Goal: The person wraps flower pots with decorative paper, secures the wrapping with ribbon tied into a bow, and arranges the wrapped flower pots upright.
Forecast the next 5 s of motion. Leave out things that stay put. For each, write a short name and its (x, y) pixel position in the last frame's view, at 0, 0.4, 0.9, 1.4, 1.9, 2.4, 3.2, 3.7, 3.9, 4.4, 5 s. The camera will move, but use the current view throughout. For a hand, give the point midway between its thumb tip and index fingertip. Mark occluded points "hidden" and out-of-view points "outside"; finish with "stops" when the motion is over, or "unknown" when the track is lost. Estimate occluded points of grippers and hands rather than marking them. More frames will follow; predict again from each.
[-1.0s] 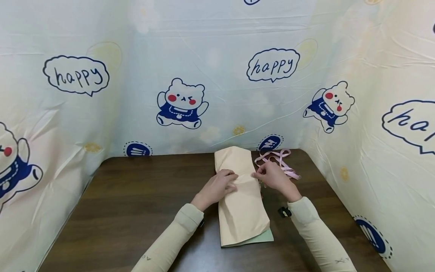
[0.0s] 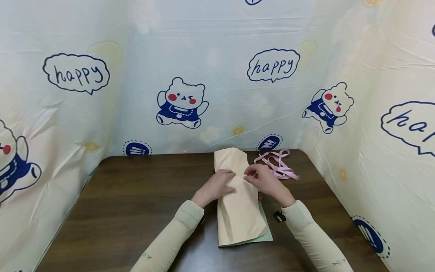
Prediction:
beige and green wrapping paper: (241, 197) (240, 199) (238, 200) (236, 199) (234, 195) (234, 189) (235, 185) stops
small flower pot with pink flowers: (260, 195) (259, 185) (257, 174) (258, 176) (251, 167) (233, 161) (231, 161) (227, 162) (222, 163) (228, 162) (228, 163)
left hand: (230, 183) (230, 183) (229, 179) (227, 175) (223, 176) (222, 179) (223, 182) (218, 187) (216, 190) (218, 187) (219, 188)
right hand: (238, 178) (231, 183) (231, 186) (231, 190) (232, 194) (232, 192) (231, 193) (229, 192) stops

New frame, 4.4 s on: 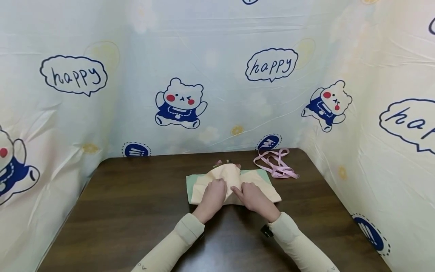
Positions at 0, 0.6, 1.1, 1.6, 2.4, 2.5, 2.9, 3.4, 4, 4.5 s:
left hand: (217, 187) (218, 188) (217, 185) (198, 184) (182, 183) (182, 183) (188, 192) (190, 192) (187, 201) (191, 199)
right hand: (231, 193) (230, 190) (226, 188) (223, 188) (221, 188) (221, 188) stops

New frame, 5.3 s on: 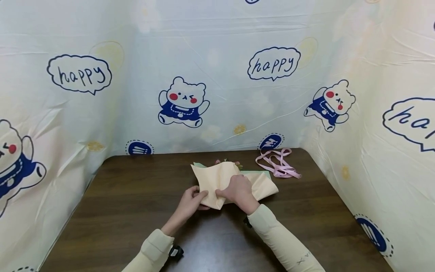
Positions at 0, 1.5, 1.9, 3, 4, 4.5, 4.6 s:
left hand: (202, 192) (209, 181) (211, 179) (214, 180) (218, 184) (224, 187) (224, 187)
right hand: (218, 190) (221, 185) (220, 184) (227, 187) (227, 193) stops

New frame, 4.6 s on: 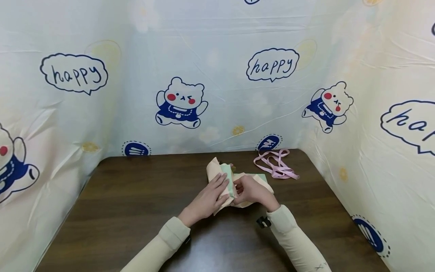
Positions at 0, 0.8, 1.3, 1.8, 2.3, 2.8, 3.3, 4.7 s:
beige and green wrapping paper: (231, 186) (240, 187) (241, 188) (243, 188) stops
left hand: (222, 188) (230, 189) stops
right hand: (225, 198) (250, 187) (253, 189) (259, 189) (266, 186) (259, 187) (259, 189) (257, 184)

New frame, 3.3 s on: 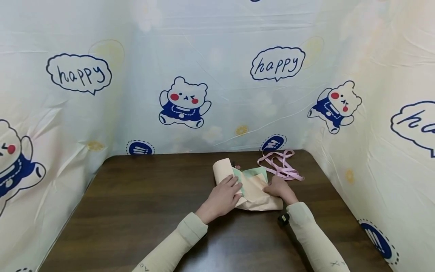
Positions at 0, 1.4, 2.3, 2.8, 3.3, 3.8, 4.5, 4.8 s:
right hand: (262, 191) (261, 185) (260, 184) (262, 184) (260, 184) (260, 187) (250, 186) (254, 191)

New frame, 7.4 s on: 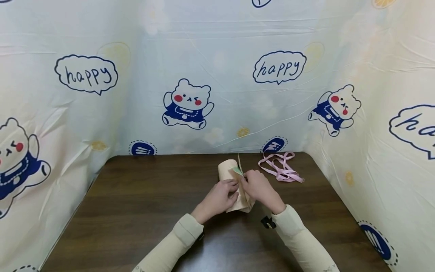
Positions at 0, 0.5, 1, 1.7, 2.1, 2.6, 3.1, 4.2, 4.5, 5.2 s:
beige and green wrapping paper: (240, 187) (237, 186) (234, 186) (233, 187) (234, 189) (235, 188) (235, 188) (229, 183) stops
left hand: (233, 191) (232, 192) (228, 191) (222, 190) (219, 186) (218, 182) (217, 182) (214, 176) (214, 177) (219, 179)
right hand: (238, 183) (232, 184) (228, 185) (228, 186) (222, 186) (229, 187) (227, 186) (222, 201) stops

